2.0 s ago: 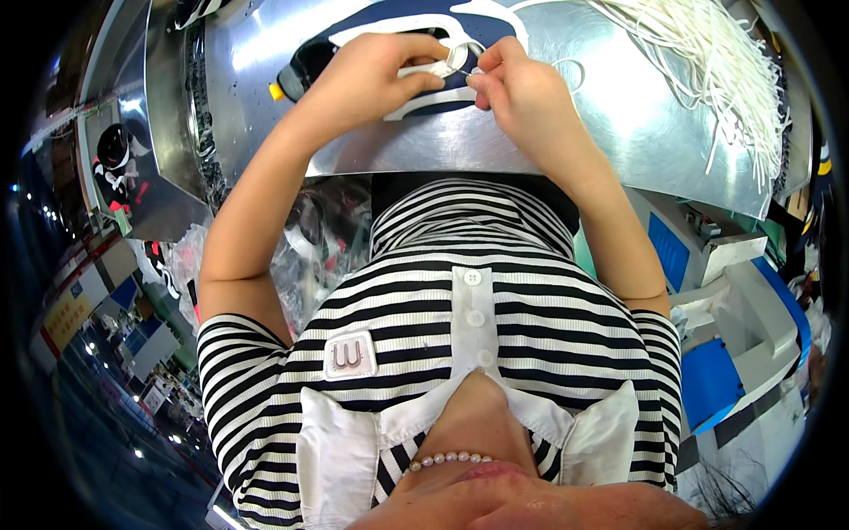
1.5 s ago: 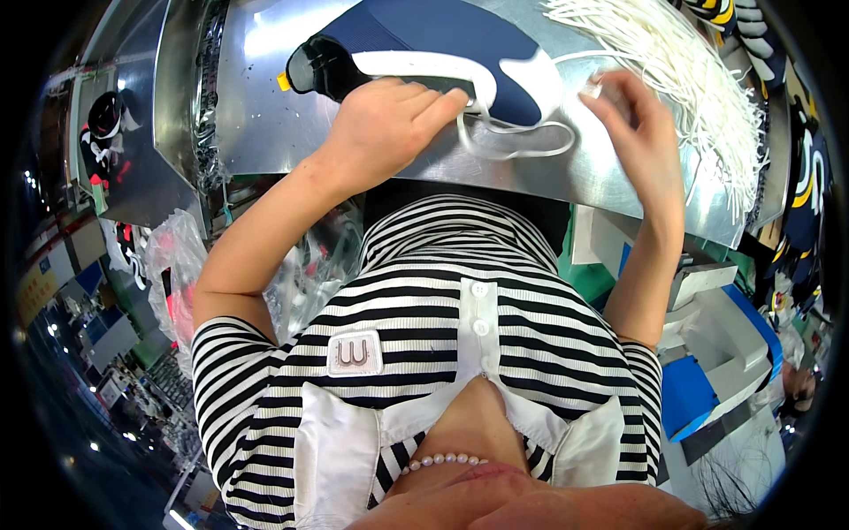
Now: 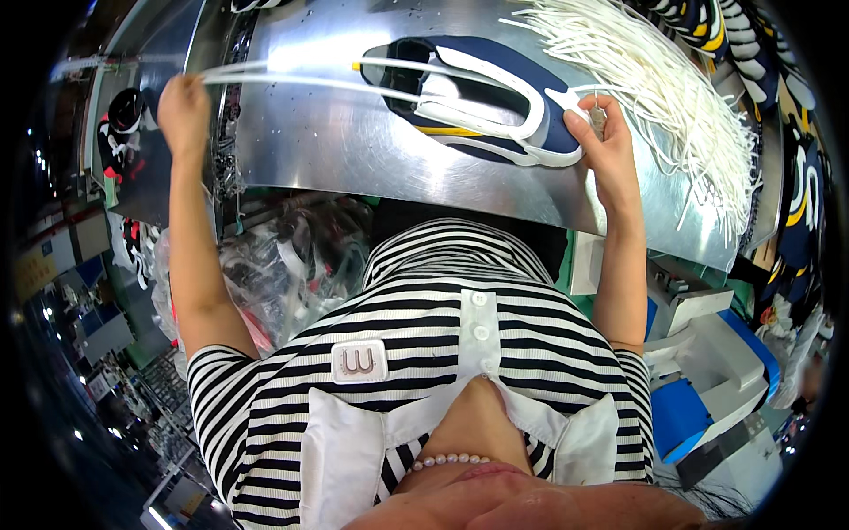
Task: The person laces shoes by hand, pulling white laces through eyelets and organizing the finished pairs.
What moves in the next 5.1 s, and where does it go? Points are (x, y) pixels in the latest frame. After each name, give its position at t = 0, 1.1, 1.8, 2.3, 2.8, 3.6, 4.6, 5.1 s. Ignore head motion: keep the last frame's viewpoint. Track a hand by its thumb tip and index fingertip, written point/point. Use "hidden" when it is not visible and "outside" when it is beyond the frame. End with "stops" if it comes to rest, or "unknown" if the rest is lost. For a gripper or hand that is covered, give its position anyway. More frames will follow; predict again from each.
navy, white and yellow shoe upper: (478, 99) (465, 100) (465, 89) (471, 89) (462, 84) (465, 104) (469, 112) (473, 98)
white shoelace: (318, 79) (511, 126) (507, 148) (592, 201) (518, 158) (514, 154) (494, 120) (507, 205)
metal lacing hook tool: (597, 119) (549, 104) (528, 122) (521, 99) (513, 79) hidden hidden (497, 133)
left hand: (213, 70)/(210, 70) (482, 90)/(468, 102) (491, 108)/(484, 109) (491, 122)/(490, 120) (486, 108)/(478, 94) (466, 144)/(456, 132) (468, 155)/(475, 145) (476, 164)/(473, 151)
right hand: (564, 116)/(577, 109) (513, 100)/(523, 86) (517, 124)/(521, 113) (503, 117)/(505, 111) (513, 84)/(515, 72) (522, 120)/(518, 102) (488, 154)/(496, 131) (492, 143)/(490, 126)

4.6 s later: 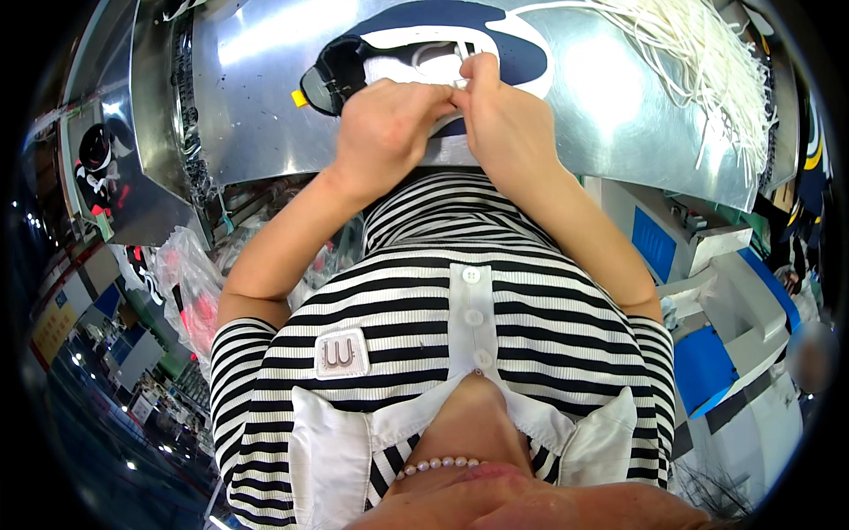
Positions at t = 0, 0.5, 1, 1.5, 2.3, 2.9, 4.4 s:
navy, white and yellow shoe upper: (431, 56) (432, 39) (432, 50) (429, 73) (436, 64) (422, 32) (457, 33)
white shoelace: (464, 60) (497, 158) (548, 158) (506, 112) (506, 128) (500, 163) (506, 43)
metal lacing hook tool: hidden (469, 75) (490, 70) (508, 44) (499, 69) hidden (569, 71)
left hand: (441, 105)/(447, 93) (452, 114)/(445, 100) (454, 116)/(449, 105) (454, 89)/(426, 33) (444, 73)/(429, 52) (441, 83)/(451, 47) (465, 68)/(464, 42)
right hand: (465, 100)/(470, 72) (464, 88)/(459, 68) (463, 82)/(458, 68) (467, 41)/(464, 25) (484, 73)/(494, 65) (455, 71)/(469, 45) (514, 91)/(521, 83)

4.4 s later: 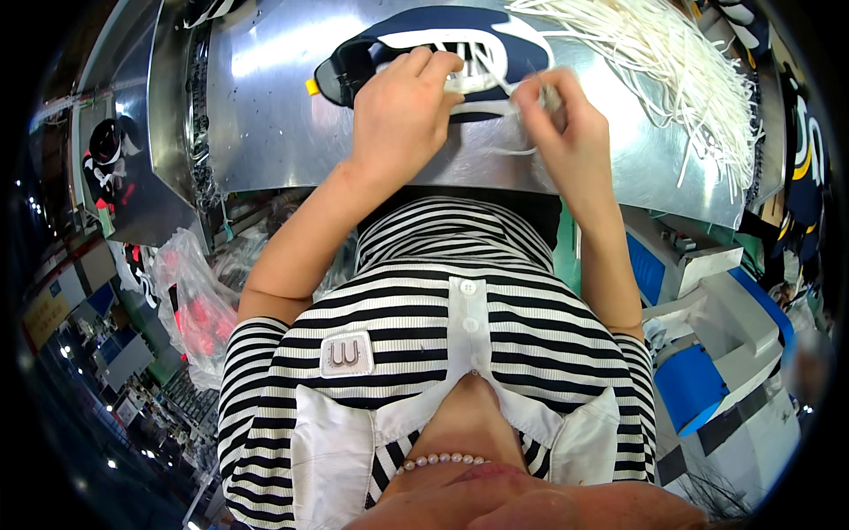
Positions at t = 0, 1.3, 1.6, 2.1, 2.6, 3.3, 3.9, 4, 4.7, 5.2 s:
navy, white and yellow shoe upper: (451, 64) (434, 53) (432, 52) (433, 51) (422, 59) (424, 59) (439, 80) (438, 82) (409, 93) (407, 85)
white shoelace: (494, 74) (477, 57) (487, 65) (483, 56) (449, 63) (466, 128) (468, 102) (471, 103) (445, 102) (444, 114)
metal lacing hook tool: (550, 99) (515, 49) (515, 56) (498, 101) (474, 100) (447, 82) (455, 72) (457, 69) (465, 58) (455, 86)
left hand: (457, 96)/(456, 72) (462, 94)/(442, 74) (462, 90)/(442, 71) (463, 89)/(441, 70) (454, 108)/(444, 91) (442, 118)/(439, 111) (446, 134)/(448, 123) (446, 136)/(452, 118) (430, 87)/(405, 59) (424, 98)/(418, 69)
right hand: (500, 118)/(506, 111) (477, 44)/(475, 41) (495, 63)/(507, 47) (498, 104)/(503, 99) (476, 103)/(488, 99) (471, 96)/(464, 79) outside outside (445, 62)/(452, 51) (456, 89)/(458, 71)

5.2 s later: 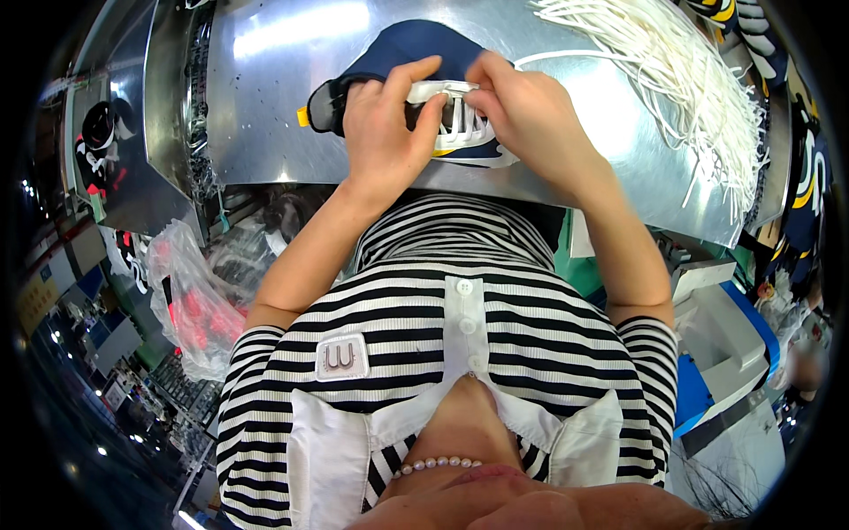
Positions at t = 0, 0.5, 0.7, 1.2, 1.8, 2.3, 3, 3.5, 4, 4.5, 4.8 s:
navy, white and yellow shoe upper: (424, 86) (439, 80) (431, 86) (431, 86) (434, 78) (429, 78) (423, 74) (426, 88) (426, 110) (199, 42) outside
white shoelace: (462, 119) (471, 99) (463, 97) (450, 95) (454, 92) (445, 77) (450, 74) (455, 89) (454, 110) (258, 18) hidden
metal lacing hook tool: (475, 90) (503, 55) (504, 67) (472, 99) (497, 145) (497, 88) (471, 124) (473, 135) (535, 76) (539, 54) (483, 79)
white shoelace: (557, 53) (557, 53) (557, 53) (557, 53) (557, 53) (557, 53) (557, 53) (557, 53) (557, 53) (557, 53) (428, 81)
left hand: (441, 101)/(437, 70) (440, 84)/(419, 46) (438, 82)/(409, 38) (445, 93)/(442, 50) (425, 82)/(423, 42) (425, 122)/(417, 93) (437, 115)/(418, 90) (438, 140)/(441, 109) (360, 177)/(334, 148) (168, 41)/(187, 6) outside
right hand: (476, 94)/(479, 75) (498, 65)/(499, 51) (483, 69)/(486, 53) (473, 89)/(463, 77) (471, 148)/(465, 127) (454, 91)/(452, 92) (471, 132)/(481, 127) (478, 131)/(479, 130) (512, 79)/(511, 61) (519, 55)/(521, 38) (485, 110)/(472, 91)

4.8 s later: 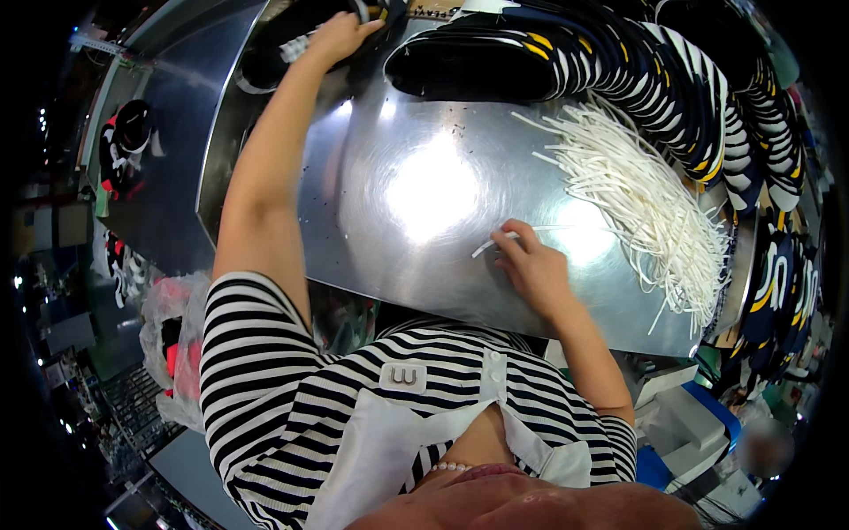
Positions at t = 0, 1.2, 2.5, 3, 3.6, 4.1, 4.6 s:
navy, white and yellow shoe upper: (302, 37) (326, 81) hidden hidden hidden hidden hidden
metal lacing hook tool: (515, 236) hidden (513, 236) (513, 265) (510, 258) (529, 229) (545, 203)
navy, white and yellow shoe upper: (471, 60) (400, 188) (422, 205) (426, 211) (424, 210) (414, 251) (441, 190)
white shoelace: (488, 245) hidden (485, 276) (479, 283) (478, 286) (487, 300) (501, 276)
left hand: (383, 31)/(360, 24) (490, 245)/(495, 222) (465, 232)/(470, 227) (469, 246)/(472, 239) (467, 243)/(467, 238) (469, 260)/(478, 236) (450, 245)/(448, 224)
right hand: (510, 260)/(505, 245) (502, 303)/(497, 295) (472, 233)/(496, 215) (491, 262)/(502, 249) (488, 255)/(500, 240) (487, 243)/(496, 223) (513, 205)/(528, 184)

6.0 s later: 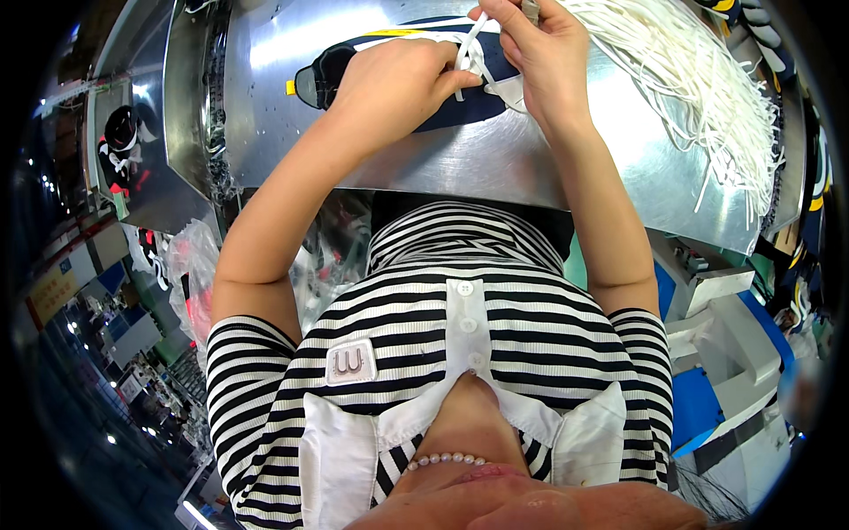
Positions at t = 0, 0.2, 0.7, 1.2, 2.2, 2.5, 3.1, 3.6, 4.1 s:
metal lacing hook tool: (529, 11) (518, 35) (493, 91) (468, 79) (545, 68) (545, 67) (548, 81) (578, 87) (519, 78)
navy, white and yellow shoe upper: (444, 79) (447, 77) (446, 73) (429, 49) (422, 50) (437, 46) (438, 71) (444, 75) (429, 74)
white shoelace: (471, 40) (475, 37) (475, 41) (479, 42) (453, 139) (459, 133) (456, 138) (306, 85) (468, 93)
left hand: (467, 79)/(448, 67) (467, 70)/(448, 66) (471, 59)/(447, 55) (455, 88)/(470, 65) (433, 87)/(432, 90) (440, 67)/(441, 64) (425, 66)/(428, 64) (225, 101)/(226, 99) (434, 60)/(434, 38)
right hand: (487, 5)/(487, 13) (507, 13)/(504, 17) (489, 97)/(496, 91) (468, 79)/(485, 68) (496, 88)/(522, 43) (498, 74)/(525, 53) (510, 86)/(524, 74) (543, 84)/(555, 73) (478, 77)/(478, 74)

